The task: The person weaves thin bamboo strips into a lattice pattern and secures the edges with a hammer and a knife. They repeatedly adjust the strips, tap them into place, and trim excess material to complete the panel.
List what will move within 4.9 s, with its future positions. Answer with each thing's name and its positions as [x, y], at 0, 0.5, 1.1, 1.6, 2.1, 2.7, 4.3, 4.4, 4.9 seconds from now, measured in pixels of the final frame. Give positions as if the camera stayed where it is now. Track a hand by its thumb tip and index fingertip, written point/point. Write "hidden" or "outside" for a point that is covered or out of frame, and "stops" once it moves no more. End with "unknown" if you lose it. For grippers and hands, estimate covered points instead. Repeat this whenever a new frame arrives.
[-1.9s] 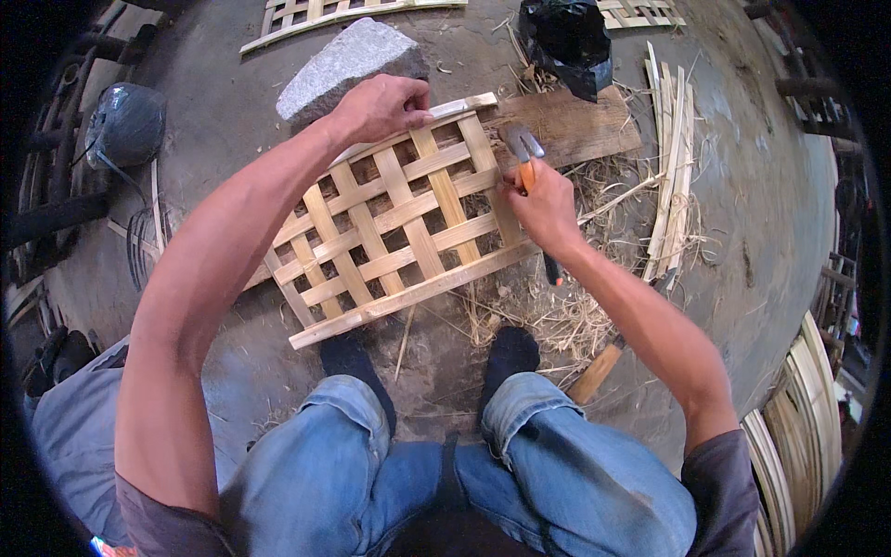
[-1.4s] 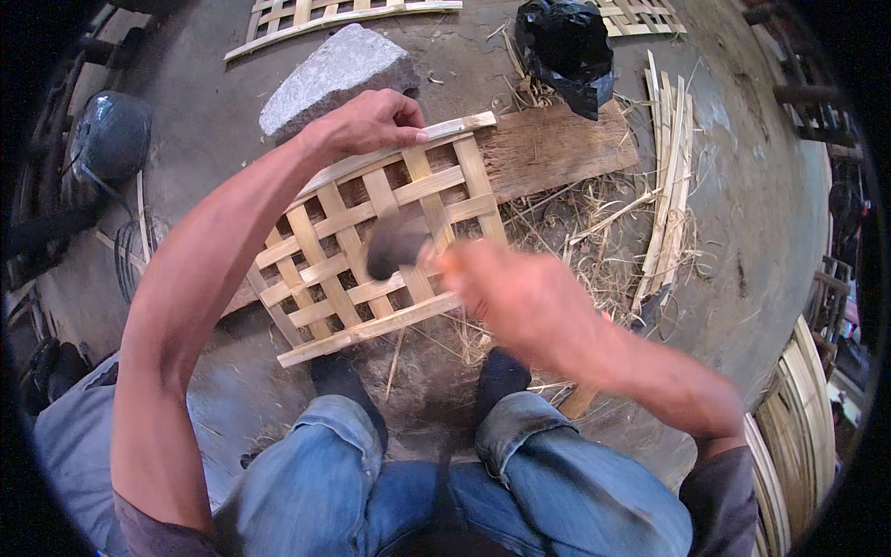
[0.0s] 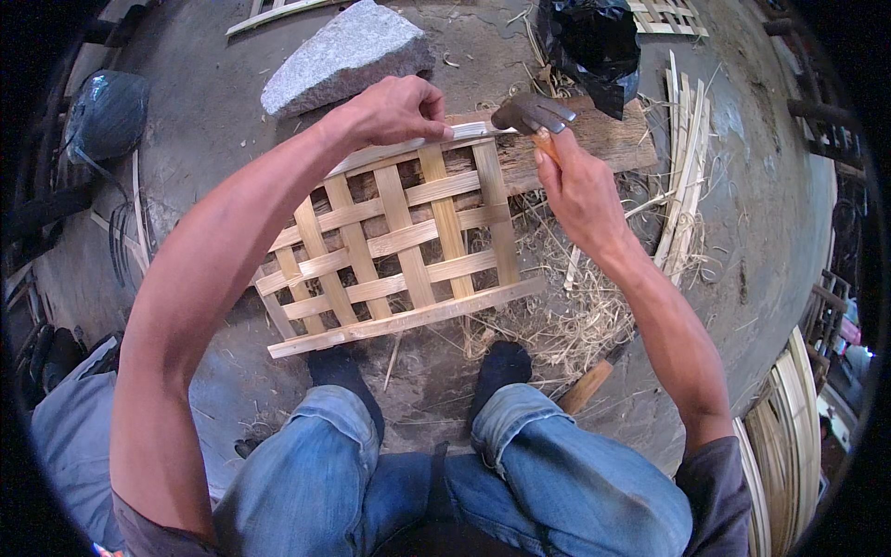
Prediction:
woven bamboo lattice panel: [394, 234] [394, 234] [395, 236] [397, 235] [399, 237] [397, 235] [381, 247] stops
claw hammer with orange and green handle: [546, 141] [536, 133] [518, 140] [546, 128] [543, 129] [537, 132] [539, 134] [526, 138] [458, 156]
left hand: [446, 136]/[425, 126] [447, 139]/[422, 125] [448, 140]/[418, 120] [450, 139]/[417, 120] [450, 137]/[423, 116] [450, 136]/[422, 116] [371, 171]/[353, 148] [370, 174]/[354, 151] [374, 165]/[363, 151]
right hand: [539, 153]/[552, 150] [537, 145]/[548, 135] [525, 143]/[533, 123] [529, 144]/[548, 141] [528, 144]/[549, 136] [530, 143]/[540, 120] [534, 145]/[552, 139] [517, 150]/[525, 134] [447, 170]/[460, 153]

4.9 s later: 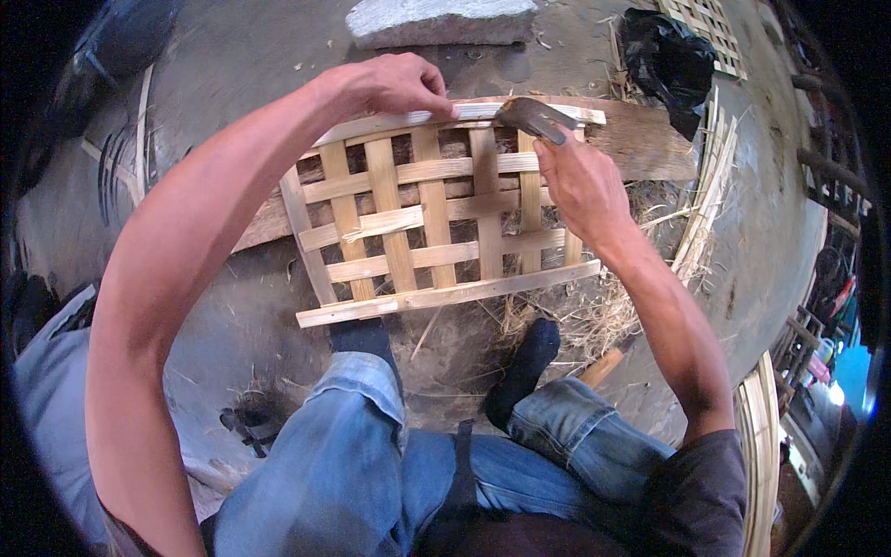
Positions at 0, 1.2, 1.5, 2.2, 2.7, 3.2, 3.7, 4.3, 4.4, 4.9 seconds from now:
claw hammer with orange and green handle: [547, 135] [518, 108] [523, 118] [540, 131] [531, 126] [534, 132] [538, 135] [477, 124] [442, 129] [420, 121]
left hand: [453, 122]/[430, 106] [447, 120]/[417, 104] [451, 121]/[416, 105] [450, 120]/[417, 102] [446, 123]/[415, 98] [448, 125]/[415, 98] [397, 90]/[377, 79] [354, 139]/[344, 125] [354, 136]/[342, 124] [360, 135]/[346, 124]
right hand: [537, 145]/[547, 132] [524, 125]/[533, 106] [529, 135]/[537, 119] [534, 135]/[545, 126] [521, 142]/[537, 122] [527, 149]/[538, 134] [528, 153]/[547, 145] [473, 148]/[491, 135] [444, 145]/[464, 133] [418, 138]/[439, 121]

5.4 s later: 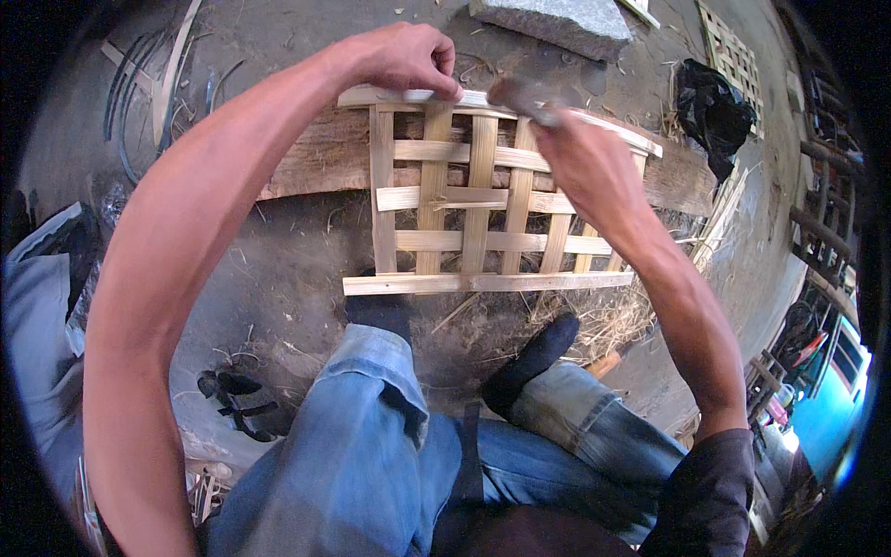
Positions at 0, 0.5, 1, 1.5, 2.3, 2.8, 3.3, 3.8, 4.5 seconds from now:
woven bamboo lattice panel: [498, 194] [494, 196] [494, 198] [489, 204] [497, 200] [495, 201] [625, 168] [554, 79] [557, 51]
claw hammer with orange and green handle: [537, 111] [532, 117] [539, 112] [529, 112] [647, 185] [632, 250] [780, 121] [737, 189] [604, 223]
left hand: [450, 99]/[431, 80] [450, 100]/[430, 77] [452, 106]/[440, 76] [446, 102]/[435, 77] [446, 106]/[443, 75] [453, 106]/[468, 93] [548, 112]/[531, 98] [494, 94]/[482, 92] [501, 72]/[476, 62]
right hand: [540, 121]/[550, 110] [526, 130]/[544, 119] [535, 120]/[544, 106] [532, 125]/[546, 116] [625, 179]/[618, 189] [609, 241]/[617, 244] [767, 110]/[775, 122] [715, 175]/[709, 166] [595, 227]/[594, 217]

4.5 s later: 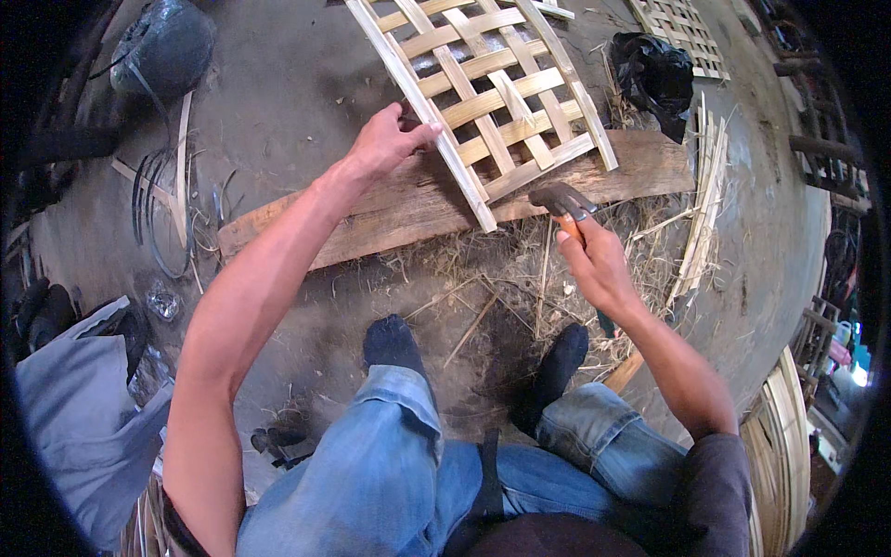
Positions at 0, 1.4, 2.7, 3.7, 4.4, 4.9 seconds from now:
woven bamboo lattice panel: [480, 86] [382, 156] [389, 191] [388, 189] [381, 184] [390, 195]
claw hammer with orange and green handle: [571, 228] [587, 221] [582, 241] [591, 260] [575, 231] [572, 215]
left hand: [438, 125]/[420, 121] [449, 231]/[443, 231] [385, 115]/[361, 115] [482, 173]/[499, 127] [484, 242]/[520, 192] [440, 76]/[437, 43]
right hand: [562, 235]/[562, 226] [580, 222]/[575, 234] [570, 243]/[571, 243] [576, 266]/[578, 265] [569, 229]/[562, 229] [571, 210]/[562, 209]

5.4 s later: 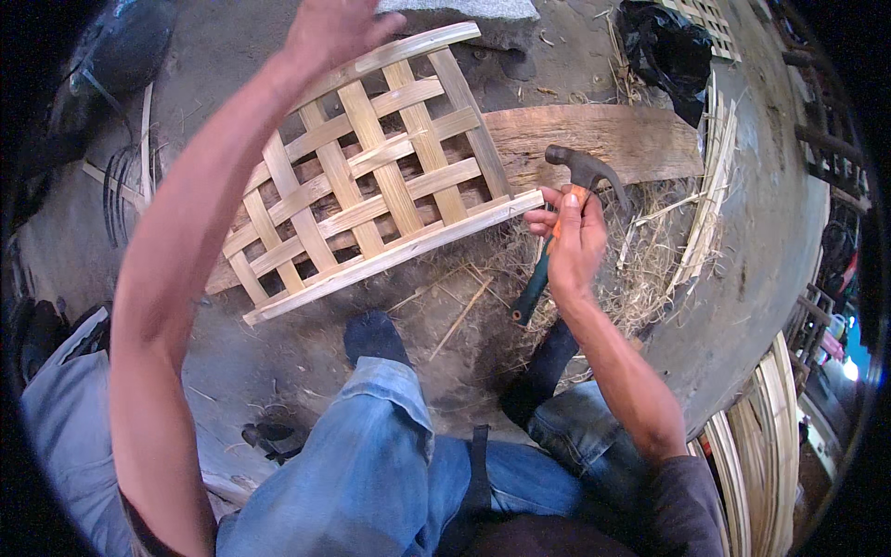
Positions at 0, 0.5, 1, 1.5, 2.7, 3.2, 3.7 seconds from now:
woven bamboo lattice panel: [365, 174] [352, 170] [361, 176] [363, 173] [341, 154] stops
claw hammer with orange and green handle: [574, 198] [573, 196] [574, 197] [574, 193] [558, 207] [560, 227] [575, 222]
gray stone block: [459, 13] [446, 11] outside [462, 10] [462, 10] hidden hidden
left hand: [401, 29]/outside [469, 177]/[492, 113] [407, 13]/outside [380, 66]/[373, 55] [469, 198]/[488, 142] stops
right hand: [574, 195]/[558, 192] [570, 189]/[556, 190] [570, 192]/[554, 192] [571, 190]/[557, 188] [550, 219]/[555, 198] [551, 237]/[550, 215] [547, 216]/[552, 207]

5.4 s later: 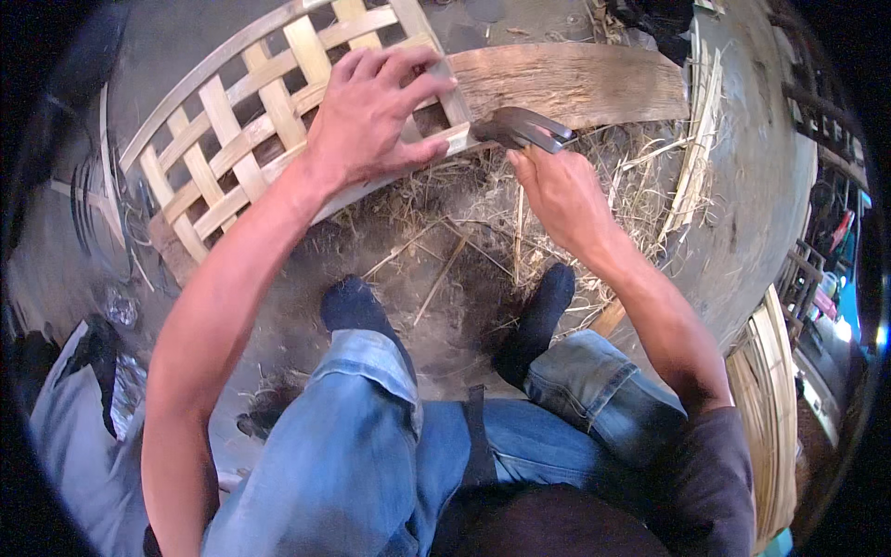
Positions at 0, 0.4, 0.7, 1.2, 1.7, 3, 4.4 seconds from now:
woven bamboo lattice panel: [290, 111] [291, 104] [288, 106] [290, 106] [295, 103] [312, 106] outside
claw hammer with orange and green handle: [529, 142] [525, 149] [514, 143] [552, 145] [528, 153] [598, 213] [636, 251]
left hand: [435, 133]/[445, 80] [431, 139]/[444, 79] [434, 139]/[446, 77] [431, 136]/[446, 76] [427, 137]/[443, 79] [289, 63]/[283, 1] [76, 159]/[89, 135]
right hand: [514, 155]/[524, 147] [509, 155]/[527, 151] [512, 158]/[519, 144] [532, 143]/[531, 127] [514, 159]/[515, 151] [584, 212]/[591, 203] outside

